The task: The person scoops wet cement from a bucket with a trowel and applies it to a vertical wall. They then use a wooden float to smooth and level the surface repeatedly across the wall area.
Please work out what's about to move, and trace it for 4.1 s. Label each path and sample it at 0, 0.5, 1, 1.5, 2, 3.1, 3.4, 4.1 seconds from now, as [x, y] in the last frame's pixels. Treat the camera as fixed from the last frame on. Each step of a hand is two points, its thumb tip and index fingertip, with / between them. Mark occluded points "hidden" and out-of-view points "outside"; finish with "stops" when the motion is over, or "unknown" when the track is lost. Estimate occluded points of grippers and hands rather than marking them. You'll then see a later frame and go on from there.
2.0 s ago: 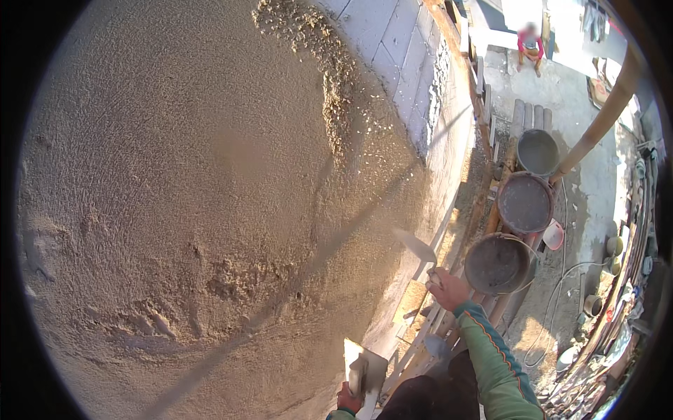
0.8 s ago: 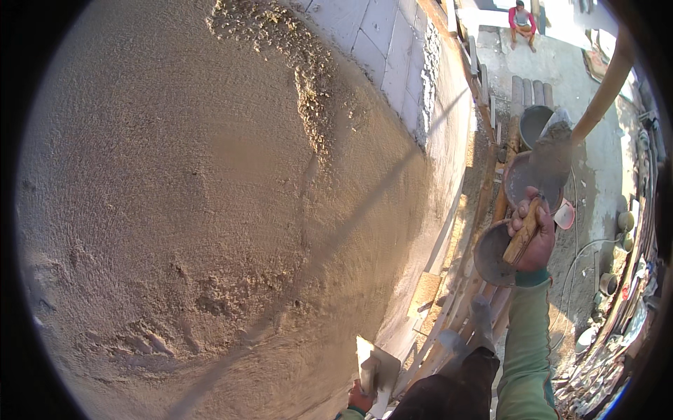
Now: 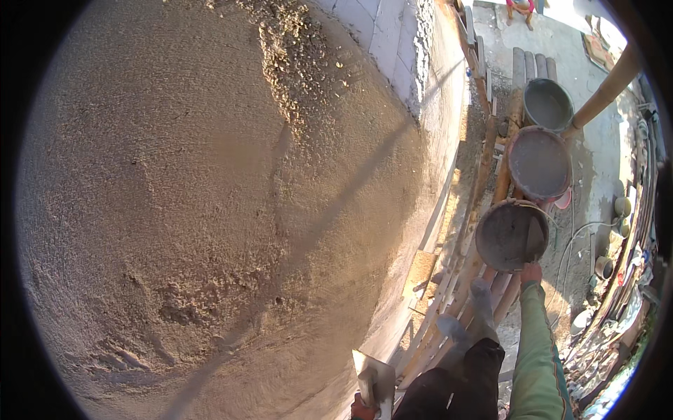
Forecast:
metal trowel with wooden handle: [531, 246] [508, 247] [645, 244] [440, 305] hidden hidden hidden hidden
long wooden float: [373, 385] [366, 388] [374, 372] [372, 375] [360, 359] [270, 215] [287, 230] [319, 182]
left hand: [377, 400]/[362, 391] [372, 403]/[359, 393] [378, 392]/[363, 383] [374, 396]/[359, 387] [373, 378]/[353, 373] [216, 332]/[178, 342] [197, 348]/[161, 357] [207, 355]/[168, 362]
right hand: [520, 269]/[524, 268] [507, 268]/[506, 276] [616, 254]/[627, 216] [436, 331]/[445, 314] [431, 385]/[437, 375] [260, 208]/[264, 195] [261, 215]/[265, 202] [326, 195]/[330, 175]

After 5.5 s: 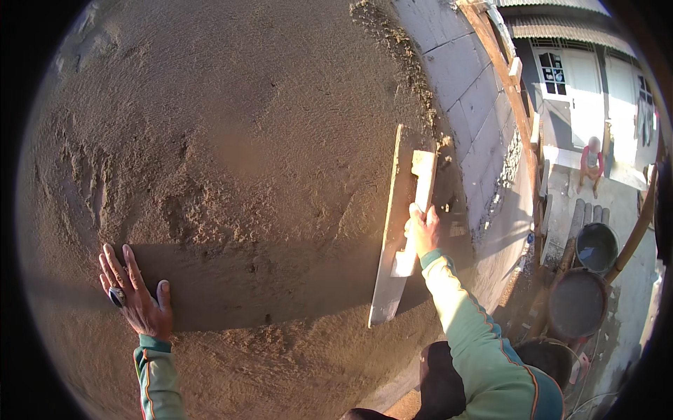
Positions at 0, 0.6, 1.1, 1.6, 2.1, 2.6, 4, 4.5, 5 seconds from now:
long wooden float: [406, 220] [314, 45] [394, 104] [429, 192] [424, 214] [424, 196] [436, 190] [415, 137] [410, 130]
right hand: [413, 206]/[414, 213] outside [393, 52]/[403, 59] [442, 157]/[446, 164] [444, 185]/[448, 191] [434, 172]/[442, 179] [442, 164]/[444, 166] [416, 103]/[427, 109] [408, 103]/[429, 91]

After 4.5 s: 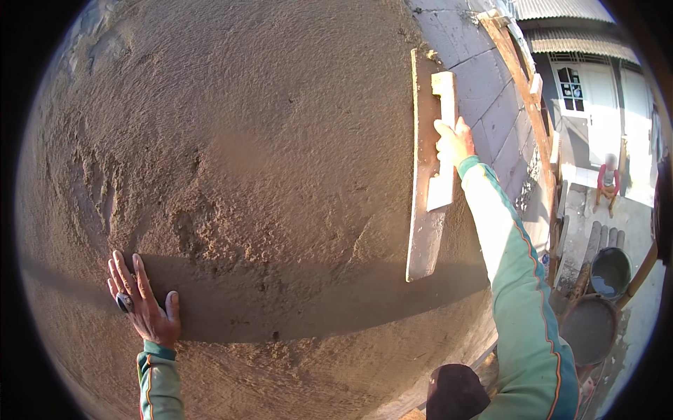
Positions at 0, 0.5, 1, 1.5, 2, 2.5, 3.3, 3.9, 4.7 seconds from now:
long wooden float: [432, 160] [427, 152] [441, 129] [395, 90] [420, 195] [440, 222] [442, 177] [373, 154] [407, 150]
right hand: [434, 125]/[445, 131] [425, 125]/[447, 112] [440, 87]/[449, 94] [385, 40]/[400, 46] [424, 187]/[444, 173] [444, 216]/[459, 210] [445, 154]/[454, 157] [376, 135]/[397, 129] [408, 109]/[418, 111]

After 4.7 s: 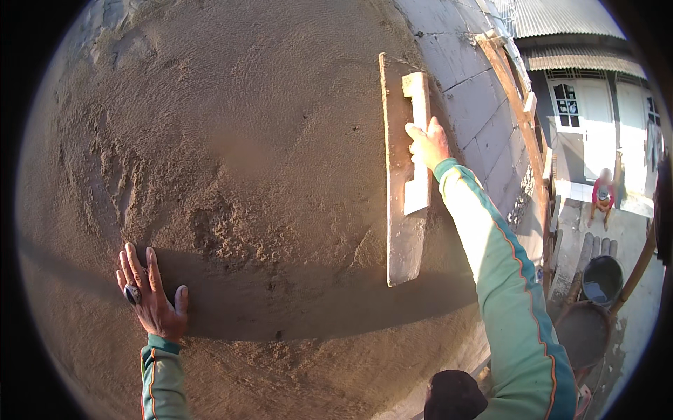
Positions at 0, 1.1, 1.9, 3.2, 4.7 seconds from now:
long wooden float: [406, 165] [349, 120] [401, 123] [415, 228] [433, 173]
right hand: [408, 127]/[417, 129] [338, 80]/[360, 72] [414, 62]/[417, 73] [418, 212]/[429, 204] [429, 141]/[441, 149]

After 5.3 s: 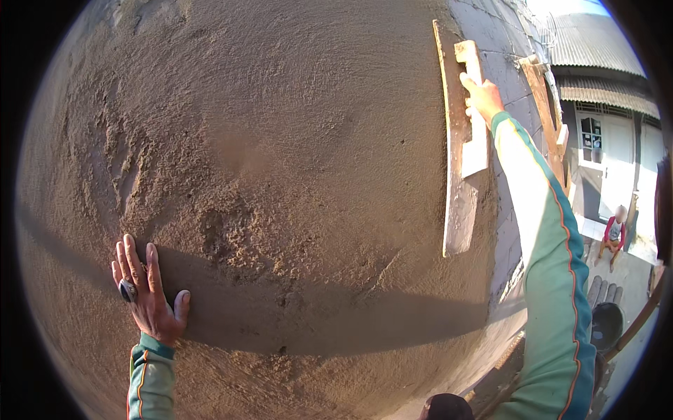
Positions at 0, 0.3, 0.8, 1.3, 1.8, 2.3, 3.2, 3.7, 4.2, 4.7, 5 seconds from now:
long wooden float: [462, 136] [469, 137] [477, 257] [472, 252] [462, 176] [460, 296] [466, 284] [471, 298] [466, 267] [471, 285] [449, 289]
right hand: [459, 76]/[469, 90] [464, 76]/[472, 86] [485, 236]/[489, 238] [487, 222]/[487, 229] [472, 111]/[479, 120] [484, 265]/[483, 269] [478, 262]/[481, 266] [481, 275]/[484, 276] [477, 244]/[479, 247] [479, 263]/[483, 264] [450, 283]/[467, 271]

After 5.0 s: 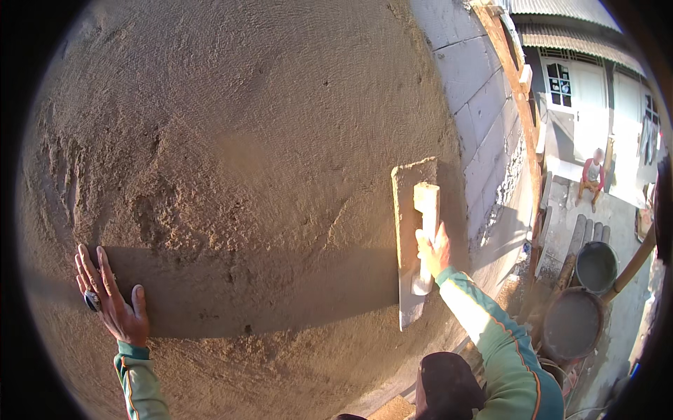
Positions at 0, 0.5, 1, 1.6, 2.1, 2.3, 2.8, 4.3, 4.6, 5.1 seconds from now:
long wooden float: [417, 239] [433, 193] [434, 142] [417, 119] [427, 113] [394, 114] [395, 52] [437, 209] [402, 210] [425, 213]
right hand: [417, 233]/[434, 218] [437, 165]/[445, 168] [436, 98]/[443, 103] [416, 81]/[425, 85] [424, 69]/[433, 76] [389, 77]/[412, 70] [375, 1]/[394, 9] [446, 173]/[449, 182] [405, 183]/[415, 190] [430, 176]/[436, 181]

